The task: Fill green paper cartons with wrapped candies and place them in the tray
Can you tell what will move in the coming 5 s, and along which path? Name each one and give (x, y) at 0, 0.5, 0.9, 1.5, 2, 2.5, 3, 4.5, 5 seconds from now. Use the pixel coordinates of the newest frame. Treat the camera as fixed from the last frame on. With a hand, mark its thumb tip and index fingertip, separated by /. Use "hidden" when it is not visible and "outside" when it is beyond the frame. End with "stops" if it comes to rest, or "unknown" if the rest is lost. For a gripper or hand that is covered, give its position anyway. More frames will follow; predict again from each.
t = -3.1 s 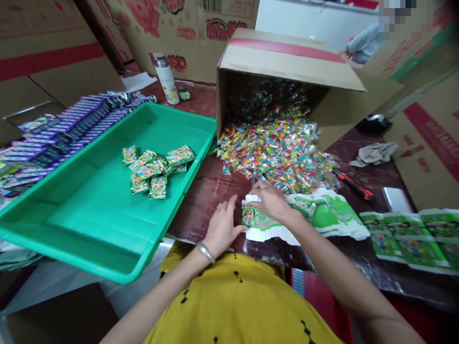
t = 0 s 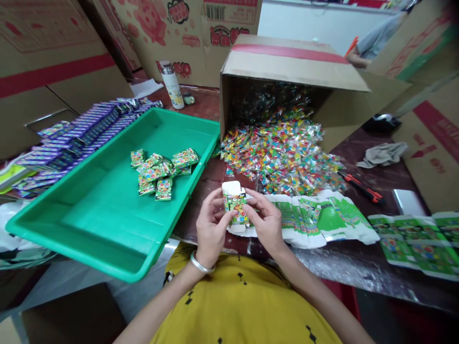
green paper carton: (236, 207) (241, 217) (242, 220) (239, 216) (235, 202) (245, 207) (242, 209) (172, 142) (172, 142)
wrapped candy: hidden hidden hidden hidden (282, 182) (250, 192) hidden hidden hidden
left hand: (236, 211)/(223, 192) (239, 215)/(234, 202) (239, 217)/(233, 202) (237, 213)/(234, 205) (237, 208)/(233, 198) (246, 218)/(243, 210) (244, 217)/(237, 195) (215, 191)/(207, 175) (236, 212)/(229, 204)
right hand: (245, 207)/(245, 192) (247, 203)/(250, 200) (241, 203)/(245, 203) (263, 195)/(259, 194) (284, 183)/(284, 183) (251, 188)/(254, 192) (246, 204)/(245, 195) (256, 191)/(253, 191) (244, 189)/(245, 192)

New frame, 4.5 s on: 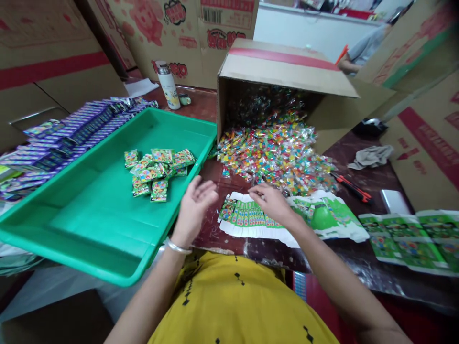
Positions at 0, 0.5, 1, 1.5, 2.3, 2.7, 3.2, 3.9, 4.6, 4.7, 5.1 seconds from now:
green paper carton: (228, 209) (228, 202) (232, 217) (232, 210) (238, 212) (238, 216) (238, 217) (239, 213) (240, 209) (241, 209) (236, 207)
wrapped candy: hidden hidden hidden hidden hidden hidden hidden (264, 181) (258, 175) (250, 177) (237, 194)
left hand: (212, 191)/(203, 175) (232, 212)/(225, 204) (229, 220)/(241, 205) (240, 215)/(243, 210) (236, 213)/(230, 194) (236, 214)/(236, 203) (234, 214)/(229, 200) (234, 210)/(224, 208) (242, 215)/(238, 207) (243, 216)/(239, 208) (237, 213)/(233, 204)
right hand: (252, 190)/(249, 191) (240, 188)/(241, 192) (248, 203)/(241, 189) (245, 215)/(248, 200) (242, 203)/(241, 193) (242, 201)/(243, 204) (237, 201)/(241, 202) (261, 186)/(261, 183) (260, 176)/(258, 171) (253, 178)/(252, 174) (242, 191)/(239, 195)

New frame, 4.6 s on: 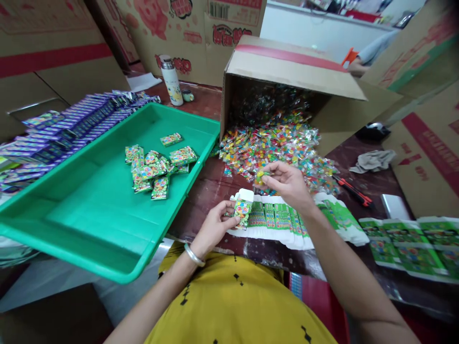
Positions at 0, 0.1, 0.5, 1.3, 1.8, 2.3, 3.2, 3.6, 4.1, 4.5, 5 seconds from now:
green paper carton: (242, 210) (243, 210) (239, 208) (239, 211) (241, 213) (198, 167) (159, 147) stops
green paper carton: hidden hidden hidden hidden hidden (231, 211) (237, 220) (239, 224) (237, 211) (241, 218) (236, 217)
wrapped candy: (261, 177) (253, 179) (240, 195) hidden hidden hidden hidden hidden hidden hidden hidden
left hand: (244, 217)/(240, 208) (245, 218)/(240, 209) (239, 215)/(235, 205) (241, 216)/(230, 199) (239, 218)/(231, 196) (199, 179)/(200, 172) (237, 216)/(240, 214) (242, 222)/(246, 208) (237, 210)/(232, 201) (238, 215)/(238, 202) (235, 213)/(227, 202)
right hand: (264, 177)/(261, 172) (256, 180)/(255, 176) (245, 193)/(241, 196) (242, 201)/(246, 193) (239, 197)/(244, 200) (256, 187)/(251, 180) (247, 193)/(245, 192) (244, 223)/(244, 213) (243, 209)/(245, 202) (244, 204)/(244, 203) (239, 201)/(243, 200)

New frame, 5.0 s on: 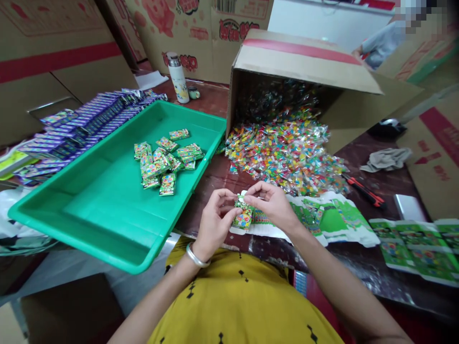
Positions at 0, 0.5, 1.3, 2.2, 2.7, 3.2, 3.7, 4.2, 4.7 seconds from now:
green paper carton: (243, 214) (243, 216) (245, 201) (242, 196) (244, 207) (247, 209) (249, 214) (169, 143) (169, 143)
left hand: (242, 209)/(234, 199) (241, 209)/(240, 198) (246, 210)/(244, 203) (246, 209)/(233, 184) (247, 210)/(236, 194) (248, 214)/(240, 192) (251, 217)/(245, 200) (233, 199)/(219, 178) (243, 209)/(240, 209)
right hand: (246, 198)/(250, 197) (253, 194)/(249, 199) (267, 166)/(270, 170) (248, 192)/(246, 182) (249, 195)/(247, 188) (246, 192)/(251, 196) (252, 197)/(251, 204) (254, 188)/(253, 189) (252, 189)/(252, 190)

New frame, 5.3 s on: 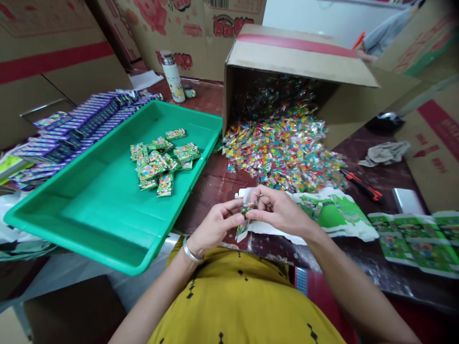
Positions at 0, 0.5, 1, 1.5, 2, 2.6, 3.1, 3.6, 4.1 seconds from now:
green paper carton: (245, 218) (241, 202) (243, 210) (241, 211) (238, 207) (241, 199) (244, 204) (246, 204) (247, 209)
wrapped candy: hidden hidden hidden hidden hidden (283, 161) (248, 191) hidden hidden
left hand: (247, 216)/(252, 205) (240, 204)/(232, 192) (240, 207)/(236, 196) (239, 208)/(235, 191) (234, 203)/(229, 198) (242, 208)/(241, 202) (241, 212)/(244, 200) (247, 213)/(242, 192) (247, 212)/(237, 194)
right hand: (247, 215)/(249, 207) (247, 200)/(246, 189) (247, 195)/(249, 194) (241, 193)/(247, 197) (274, 177)/(273, 177) (285, 164)/(282, 163) (254, 190)/(248, 191) (253, 199)/(250, 195) (248, 196)/(253, 195)

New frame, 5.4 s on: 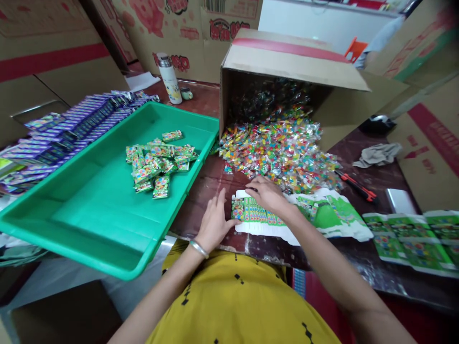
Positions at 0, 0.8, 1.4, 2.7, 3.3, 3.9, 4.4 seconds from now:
green paper carton: (238, 208) (238, 211) (241, 215) (238, 217) (237, 219) (229, 196) (240, 203)
wrapped candy: hidden hidden hidden hidden hidden (271, 158) (249, 189)
left hand: (240, 220)/(226, 189) (238, 211)/(246, 200) (241, 215)/(249, 206) (237, 211)/(229, 202) (236, 212)/(235, 200) (231, 205)/(225, 193) (239, 213)/(241, 198)
right hand: (248, 191)/(246, 190) (250, 202)/(244, 188) (245, 219)/(246, 208) (240, 202)/(245, 203) (240, 206)/(238, 210) (272, 161)/(271, 157) (250, 185)/(251, 187)

